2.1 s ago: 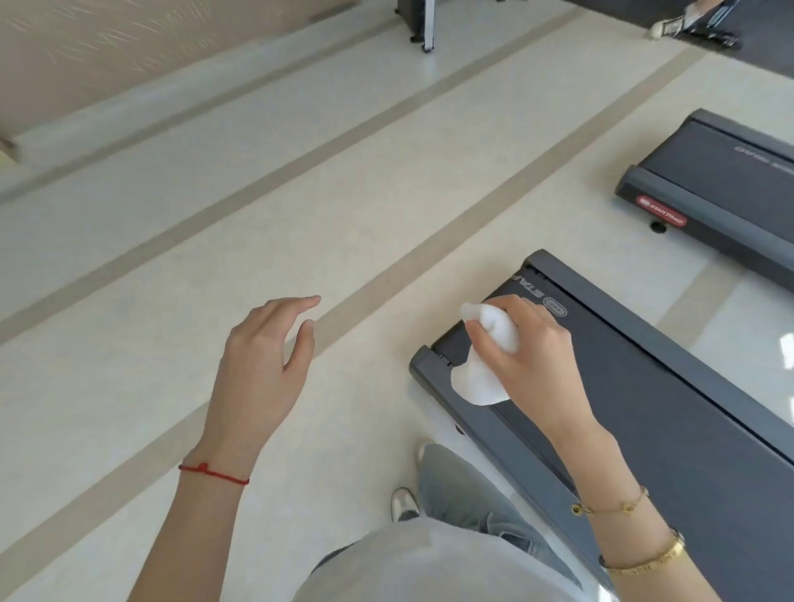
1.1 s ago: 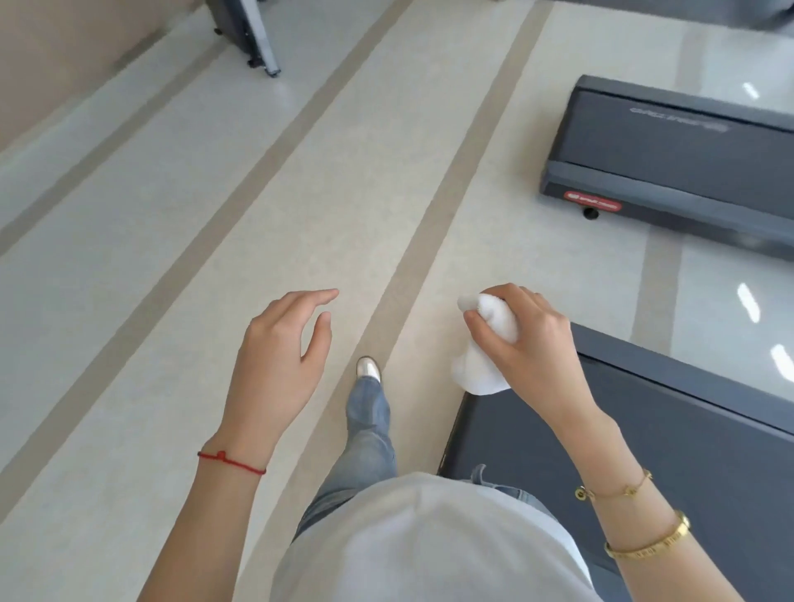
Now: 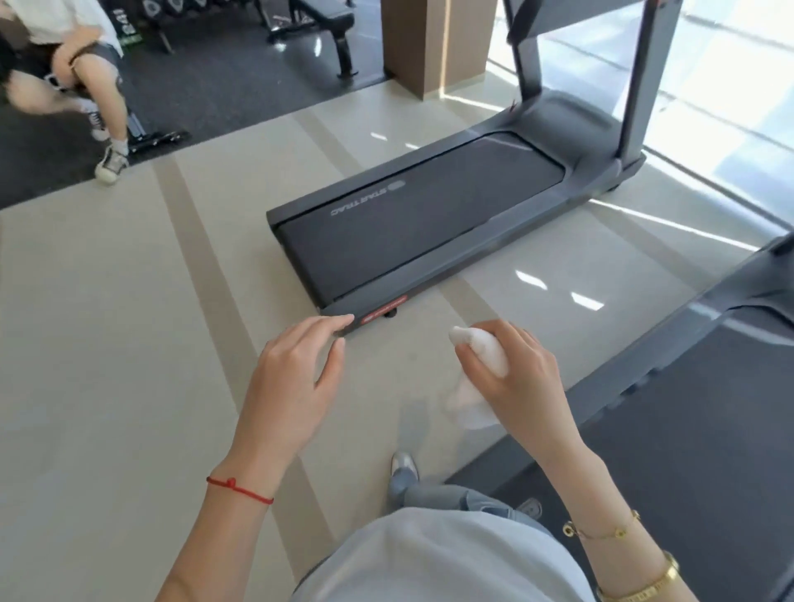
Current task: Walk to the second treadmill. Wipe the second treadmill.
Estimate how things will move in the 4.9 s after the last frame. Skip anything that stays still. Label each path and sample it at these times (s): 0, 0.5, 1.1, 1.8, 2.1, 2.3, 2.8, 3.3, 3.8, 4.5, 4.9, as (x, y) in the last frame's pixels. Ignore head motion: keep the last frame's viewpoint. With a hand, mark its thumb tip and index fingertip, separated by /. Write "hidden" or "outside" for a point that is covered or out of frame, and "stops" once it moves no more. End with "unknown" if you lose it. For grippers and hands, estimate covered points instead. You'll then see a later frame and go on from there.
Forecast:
white cleaning cloth: (479, 370) (480, 192) (581, 112) outside outside outside outside outside outside outside outside
left hand: (336, 342)/(349, 322) (390, 155)/(402, 148) (538, 67)/(553, 65) outside outside outside outside outside outside outside outside
right hand: (460, 348)/(468, 344) (475, 174)/(481, 179) (586, 97)/(592, 103) outside outside outside outside outside outside outside outside

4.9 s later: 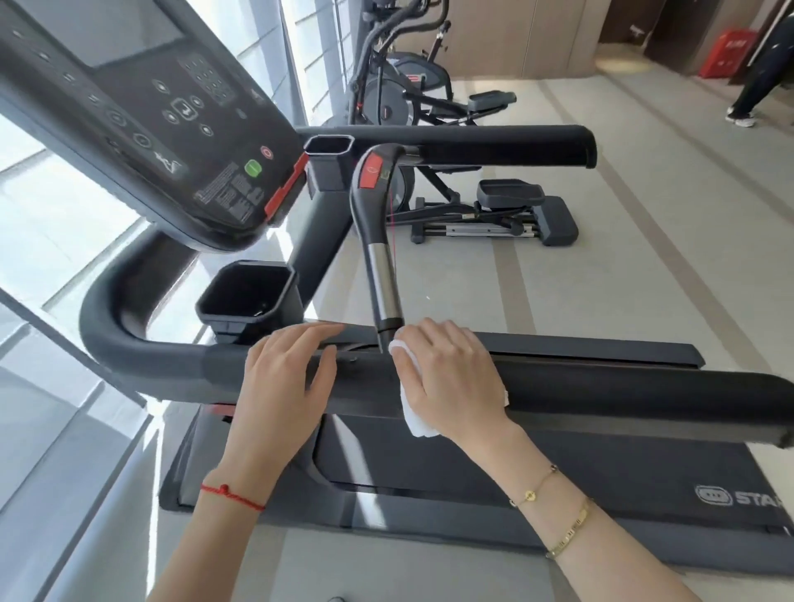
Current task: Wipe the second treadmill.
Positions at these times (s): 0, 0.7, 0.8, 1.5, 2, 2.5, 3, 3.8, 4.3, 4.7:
white cleaning cloth: (414, 390) (250, 377) (241, 379) (312, 383) (373, 389) (594, 401) (694, 409) (760, 400) (792, 414) (758, 417)
left hand: (326, 352)/(340, 331) (213, 350)/(232, 341) (211, 349)/(231, 342) (206, 352)/(226, 342) (287, 357)/(299, 349) (457, 362)/(461, 361) (567, 368)/(562, 366) (645, 374)/(631, 369) (651, 376)/(638, 372) (652, 376)/(640, 373)
right hand: (405, 344)/(404, 346) (248, 337)/(265, 336) (239, 342)/(253, 335) (314, 341)/(323, 337) (379, 353)/(381, 345) (607, 356)/(585, 362) (701, 359)/(674, 362) (770, 352)/(743, 351) outside/(781, 369) (747, 375)/(725, 369)

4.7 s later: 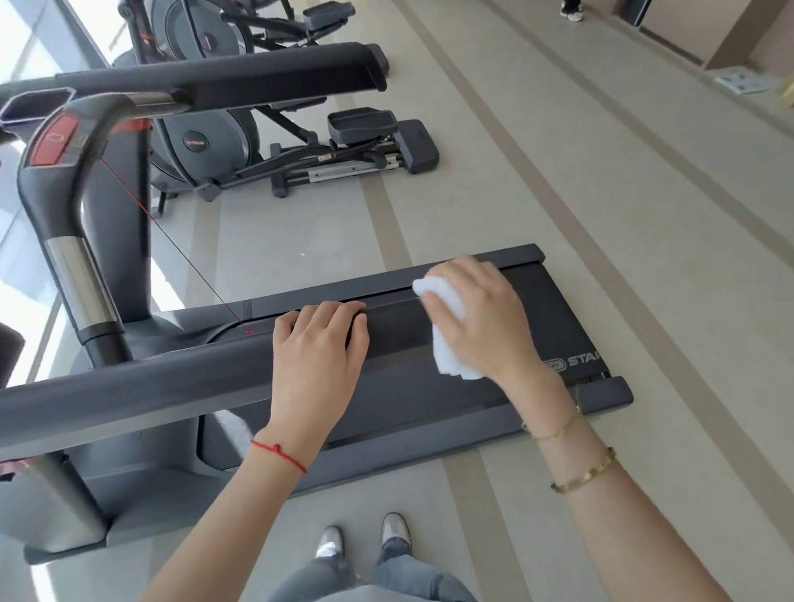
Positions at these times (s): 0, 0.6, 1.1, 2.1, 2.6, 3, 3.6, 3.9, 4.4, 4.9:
white cleaning cloth: (447, 328) (388, 341) (241, 372) outside outside outside outside outside outside outside
left hand: (351, 317)/(356, 313) (309, 334)/(317, 319) (119, 375)/(137, 357) outside outside outside outside outside outside outside
right hand: (430, 293)/(426, 289) (372, 307)/(377, 296) (218, 335)/(229, 323) outside outside outside outside outside outside outside

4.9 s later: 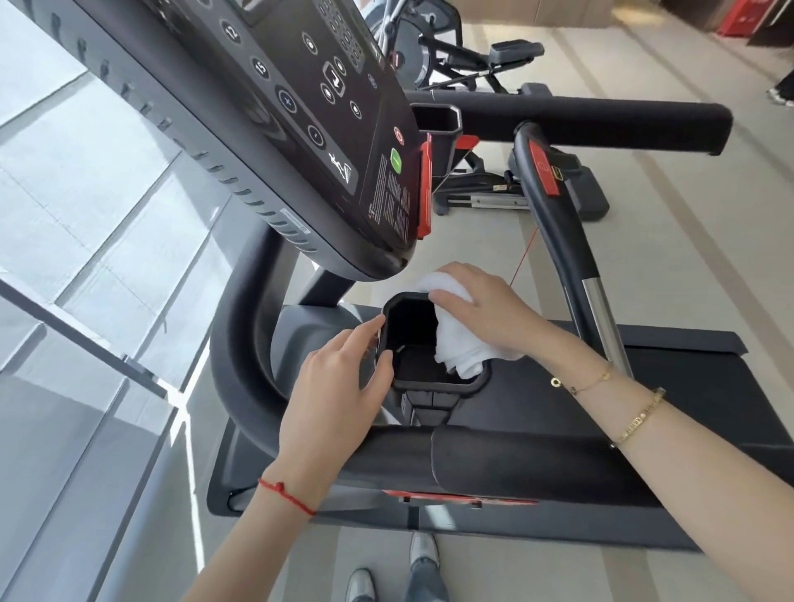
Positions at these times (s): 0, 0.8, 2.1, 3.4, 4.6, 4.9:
white cleaning cloth: (459, 326) (473, 426) (469, 337) (474, 362) (486, 330) (465, 364)
left hand: (387, 352)/(383, 313) (373, 357)/(383, 320) (394, 334)/(390, 295) (393, 336)/(387, 295) (390, 330)/(388, 296) (381, 353)/(390, 311)
right hand: (432, 291)/(430, 276) (434, 390)/(425, 373) (431, 294)/(419, 279) (468, 320)/(486, 300) (475, 290)/(470, 270) (457, 334)/(442, 310)

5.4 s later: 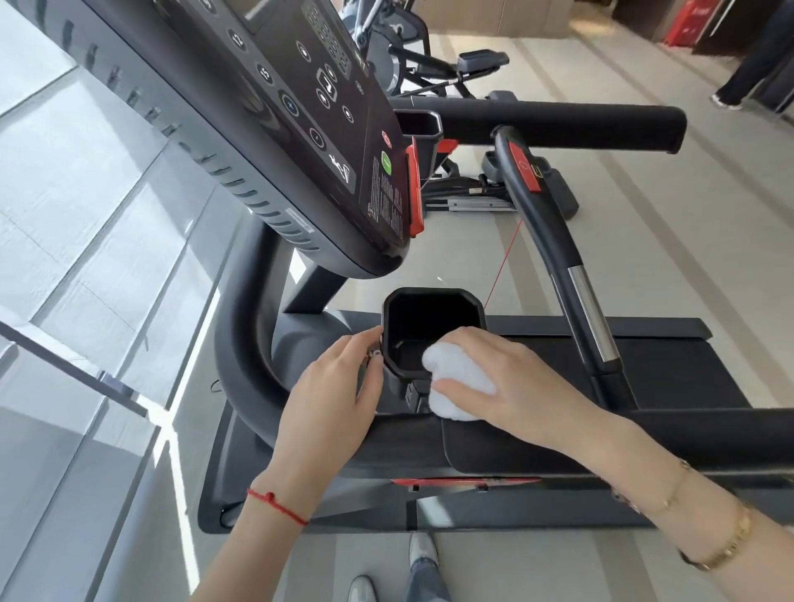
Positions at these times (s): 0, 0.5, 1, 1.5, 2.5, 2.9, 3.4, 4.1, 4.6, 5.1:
white cleaning cloth: (457, 380) (475, 327) (456, 315) (459, 317) (468, 338) (470, 347) (431, 313) (459, 318) (471, 342) (427, 382)
left hand: (376, 356)/(385, 323) (382, 340)/(382, 307) (393, 325)/(384, 294) (394, 326)/(385, 296) (393, 327)/(381, 295) (394, 327)/(382, 294) (394, 328)/(386, 294) (395, 327)/(386, 294) (394, 330)/(383, 296) (380, 332)/(380, 298)
right hand: (433, 382)/(430, 355) (459, 302)/(459, 277) (431, 293)/(436, 278) (437, 293)/(438, 277) (449, 327)/(477, 292) (458, 330)/(484, 300) (411, 306)/(404, 276) (447, 306)/(457, 280) (459, 321)/(481, 301) (411, 370)/(417, 356)

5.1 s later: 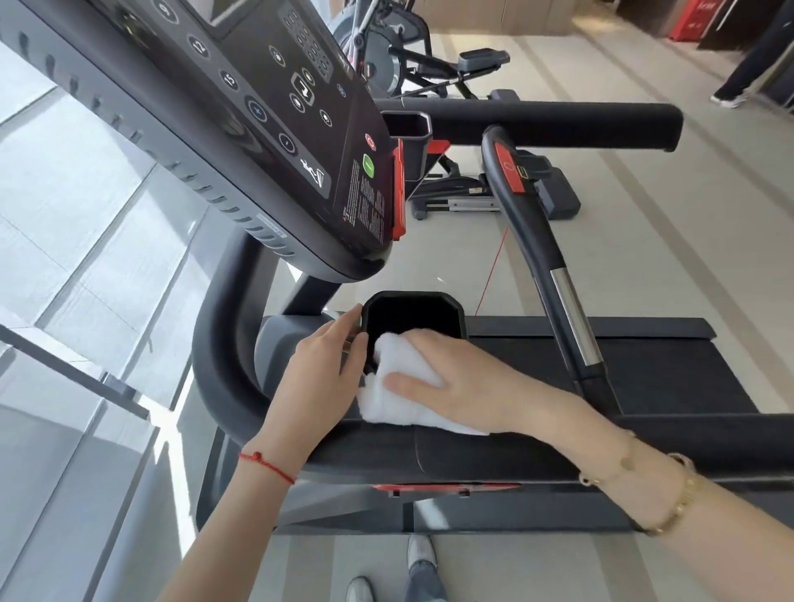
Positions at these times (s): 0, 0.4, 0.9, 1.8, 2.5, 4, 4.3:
white cleaning cloth: (402, 387) (416, 386) (437, 360) (418, 314) (440, 316) (436, 316) (446, 345)
left hand: (359, 336)/(360, 302) (359, 338)/(363, 305) (362, 336)/(364, 302) (374, 327)/(368, 293) stops
right hand: (383, 375)/(394, 361) (414, 391)/(429, 378) (432, 355)/(429, 323) (401, 305)/(402, 276) (426, 300)/(446, 271) (422, 299)/(437, 277) (436, 335)/(466, 306)

